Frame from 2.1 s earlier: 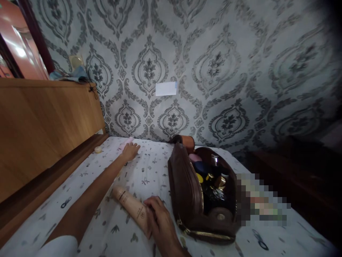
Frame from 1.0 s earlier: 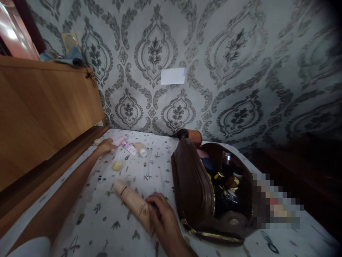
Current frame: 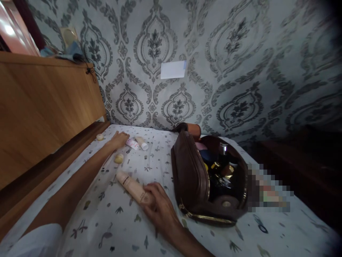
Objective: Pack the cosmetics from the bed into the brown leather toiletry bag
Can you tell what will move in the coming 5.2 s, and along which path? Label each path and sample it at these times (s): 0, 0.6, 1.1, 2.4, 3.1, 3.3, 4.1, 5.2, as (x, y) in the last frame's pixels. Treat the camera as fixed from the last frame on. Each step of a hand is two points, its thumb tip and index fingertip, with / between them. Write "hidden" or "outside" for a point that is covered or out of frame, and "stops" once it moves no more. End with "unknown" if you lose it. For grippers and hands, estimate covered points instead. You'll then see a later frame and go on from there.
large beige cosmetic tube: (135, 189) (136, 192) (131, 190) (132, 186) (131, 187) (130, 188) (123, 184) (123, 184)
small pink and white tube: (133, 143) (138, 158) stops
small jar with yellow lid: (100, 137) (100, 137) (100, 137) hidden (110, 149) (123, 157) (145, 188) (156, 194)
left hand: (125, 142)/(129, 141) (138, 161)/(136, 155) (121, 158)/(118, 153) (102, 139)/(105, 137) (115, 152)/(114, 146) (125, 162)/(128, 153) (146, 192)/(150, 181) (152, 201)/(150, 186)
right hand: (146, 205)/(142, 192) (146, 204)/(141, 192) (147, 203)/(138, 192) (148, 200)/(141, 191) (147, 201)/(140, 193) (146, 201)/(141, 192) (149, 202)/(148, 183) (155, 198)/(155, 191)

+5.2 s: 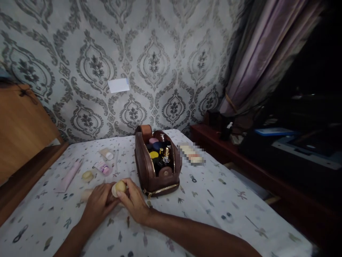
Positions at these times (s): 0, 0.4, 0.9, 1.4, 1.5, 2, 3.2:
small jar with yellow lid: (119, 188) (116, 188) (114, 189) (116, 189) (116, 189) (111, 194) hidden
right hand: (118, 192)/(118, 187) (117, 191)/(117, 184) (114, 195)/(115, 184) (114, 195)/(116, 183) (115, 195)/(116, 183) (110, 202)/(111, 185) (147, 139)/(145, 138)

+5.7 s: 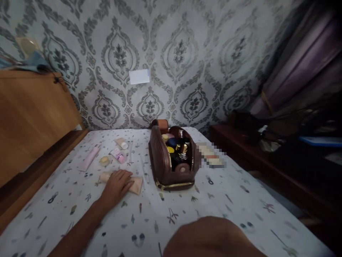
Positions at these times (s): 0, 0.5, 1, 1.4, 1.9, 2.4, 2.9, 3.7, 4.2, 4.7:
small jar with yellow lid: (105, 161) (105, 161) (105, 160) (105, 159) (118, 157) (126, 164) (128, 164) (134, 150) (169, 121) (171, 131)
left hand: (132, 180)/(133, 177) (134, 181)/(134, 177) (117, 159)/(119, 157) (106, 161)/(106, 159) (121, 162)/(122, 153) (129, 169)/(130, 159) (130, 167)/(129, 161) (129, 168)/(127, 158) (132, 170)/(132, 164) (132, 173)/(133, 166)

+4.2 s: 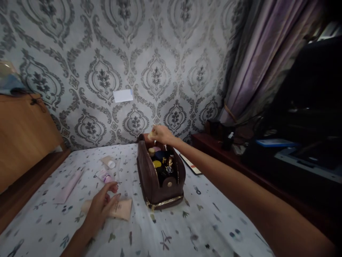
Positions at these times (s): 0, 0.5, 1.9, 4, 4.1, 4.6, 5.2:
small jar with yellow lid: (152, 136) (155, 145) (158, 147) stops
left hand: (118, 193)/(117, 186) (118, 196)/(119, 188) (121, 198)/(121, 191) (70, 184)/(68, 182) (68, 188)/(64, 185) (67, 191)/(62, 187) (64, 184)/(68, 183)
right hand: (152, 138)/(152, 135) (158, 147)/(155, 142) unknown

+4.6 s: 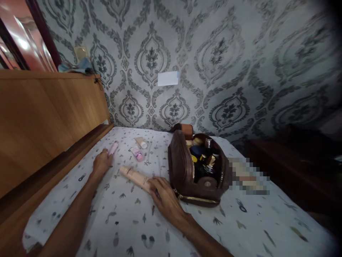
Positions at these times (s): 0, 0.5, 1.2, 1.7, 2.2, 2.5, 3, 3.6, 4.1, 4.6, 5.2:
large beige cosmetic tube: (137, 178) (137, 179) (137, 180) (135, 184) (138, 185) (136, 184) (136, 190) (190, 170) (195, 153) (186, 146) (187, 155)
long pink tube with silver cap: (112, 150) (115, 149) (133, 157) (132, 164) stops
left hand: (111, 154)/(108, 151) (110, 149)/(112, 149) (127, 155)/(130, 155) (132, 161)/(132, 161) (131, 169)/(134, 172) (130, 169)/(133, 172) (127, 187)/(132, 181) (178, 159)/(189, 146) (175, 169)/(174, 158) (178, 167)/(178, 156) (176, 153)/(173, 145)
right hand: (153, 190)/(147, 183) (153, 188)/(149, 182) (151, 194)/(146, 179) (151, 197)/(144, 187) (151, 198)/(147, 188) (152, 197)/(149, 185) (148, 201)/(148, 191) (206, 182)/(202, 162) (202, 158)/(196, 150) (192, 157)/(189, 157) (228, 146)/(219, 146)

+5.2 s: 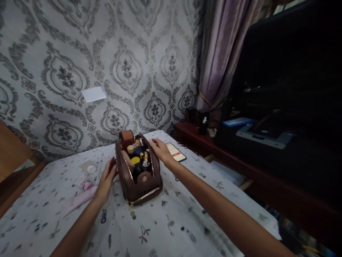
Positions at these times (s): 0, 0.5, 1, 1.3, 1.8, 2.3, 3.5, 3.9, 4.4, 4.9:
long pink tube with silver cap: (81, 199) (81, 199) (81, 199) (81, 199) (92, 193) (94, 195) (108, 202) (105, 208) (97, 201) (113, 186)
left hand: (116, 164)/(115, 157) (119, 163)/(120, 156) (119, 170)/(121, 162) (110, 180)/(113, 175) (78, 190)/(82, 182) (80, 202)/(82, 200) (94, 201)/(106, 196) (96, 206)/(106, 198) (91, 200)/(94, 192) (101, 176)/(108, 180)
right hand: (149, 140)/(147, 142) (151, 141)/(148, 140) (132, 165)/(134, 171) (132, 164)/(132, 170) (97, 217)/(92, 223) (102, 210)/(99, 207) (98, 201)/(99, 201) (100, 202)/(97, 203) (97, 218)/(100, 194) (114, 201)/(112, 198)

